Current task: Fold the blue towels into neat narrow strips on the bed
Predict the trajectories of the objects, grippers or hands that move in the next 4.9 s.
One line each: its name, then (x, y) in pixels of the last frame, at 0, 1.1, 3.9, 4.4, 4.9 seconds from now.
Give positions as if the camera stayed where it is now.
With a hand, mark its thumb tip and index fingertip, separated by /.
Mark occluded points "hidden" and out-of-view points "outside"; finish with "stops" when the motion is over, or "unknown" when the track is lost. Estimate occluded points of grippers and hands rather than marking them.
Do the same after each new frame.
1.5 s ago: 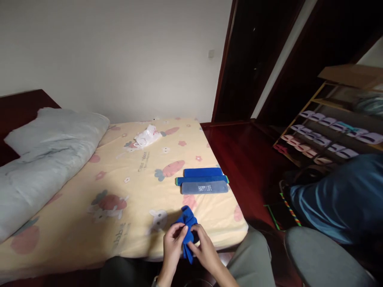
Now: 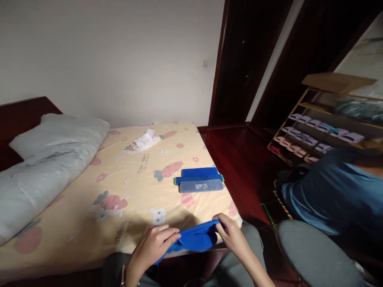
royal blue towel: (194, 238) (212, 242) (175, 224) (179, 213) (180, 221)
left hand: (175, 234)/(181, 230) (206, 238)/(203, 218) (137, 196)/(134, 198) (130, 219)/(124, 223) (121, 236)/(121, 239)
right hand: (217, 221)/(213, 223) (241, 224)/(235, 223) (227, 185)/(226, 186) (224, 209)/(230, 207) (236, 214)/(236, 216)

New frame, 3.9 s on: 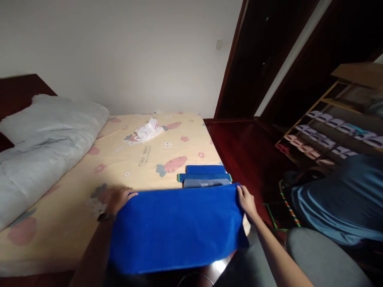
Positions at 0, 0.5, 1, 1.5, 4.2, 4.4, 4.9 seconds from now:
royal blue towel: (178, 228) (182, 213) (183, 222) (182, 222) (182, 221) (182, 218) (181, 214)
left hand: (136, 194)/(133, 196) (129, 216)/(122, 220) (118, 235)/(119, 238) (140, 220)/(141, 217) unknown
right hand: (238, 188)/(236, 188) (231, 211)/(236, 209) (243, 218)/(242, 219) (235, 198)/(235, 196) (227, 186)/(228, 189) (227, 182)/(228, 184) (231, 201)/(235, 200)

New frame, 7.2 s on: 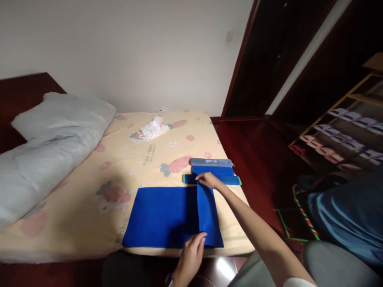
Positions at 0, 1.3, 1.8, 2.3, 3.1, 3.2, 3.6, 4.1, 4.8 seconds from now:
royal blue towel: (177, 217) (158, 227) (148, 214) (185, 257) (191, 215) (192, 214) (192, 216) (192, 216) (192, 211)
left hand: (203, 240)/(207, 235) (124, 244)/(124, 248) (105, 234)/(106, 229) (112, 251)/(117, 244) (170, 180)/(171, 179) (171, 188)/(171, 184) (172, 248)/(175, 231) (165, 250)/(171, 240) (164, 239)/(165, 234)
right hand: (201, 180)/(195, 180) (139, 192)/(138, 192) (169, 182)/(171, 182) (262, 250)/(258, 245) (211, 181)/(210, 179) (212, 187)/(211, 182) (215, 253)/(211, 234) (225, 251)/(214, 240) (223, 239)/(219, 234)

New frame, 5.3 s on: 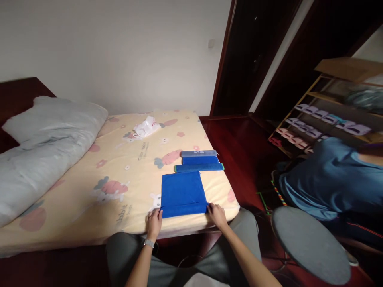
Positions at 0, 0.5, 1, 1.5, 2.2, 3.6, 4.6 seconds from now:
left hand: (161, 211)/(162, 210) (160, 212)/(160, 214) (182, 219)/(186, 206) (174, 219)/(173, 205) (158, 221)/(159, 212) (157, 222)/(166, 214) (160, 210)/(161, 202)
right hand: (209, 206)/(208, 207) (207, 205)/(208, 206) (190, 216)/(187, 205) (195, 213)/(198, 200) (214, 216)/(208, 205) (211, 211)/(206, 208) (208, 198)/(206, 194)

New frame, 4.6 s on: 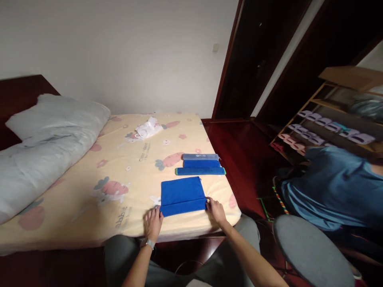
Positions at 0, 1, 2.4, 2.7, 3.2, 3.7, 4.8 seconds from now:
left hand: (160, 213)/(161, 205) (169, 216)/(170, 204) (161, 209)/(162, 202) (162, 209)/(163, 201) (182, 215)/(185, 203) (165, 213)/(170, 202) (171, 196)/(172, 188)
right hand: (208, 203)/(206, 198) (200, 211)/(196, 199) (209, 205)/(207, 206) (208, 205)/(207, 201) (187, 215)/(184, 202) (205, 212)/(200, 199) (200, 191)/(198, 186)

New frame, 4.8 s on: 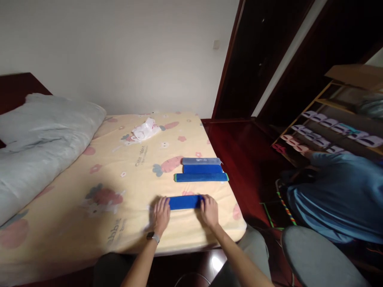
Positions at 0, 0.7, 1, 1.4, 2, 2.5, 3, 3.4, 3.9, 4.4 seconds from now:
royal blue towel: (185, 202) (184, 199) (184, 196) (188, 200) (187, 207) (196, 201) (205, 190) (205, 166) (204, 168) (198, 168)
right hand: (201, 200)/(199, 194) (204, 204)/(200, 193) (205, 195)/(203, 192) (200, 191)/(197, 184) (186, 207)/(182, 196) (220, 192)/(220, 194) (230, 185)/(226, 187) (226, 165)/(225, 164) (221, 167)/(220, 167) (205, 172)/(204, 157)

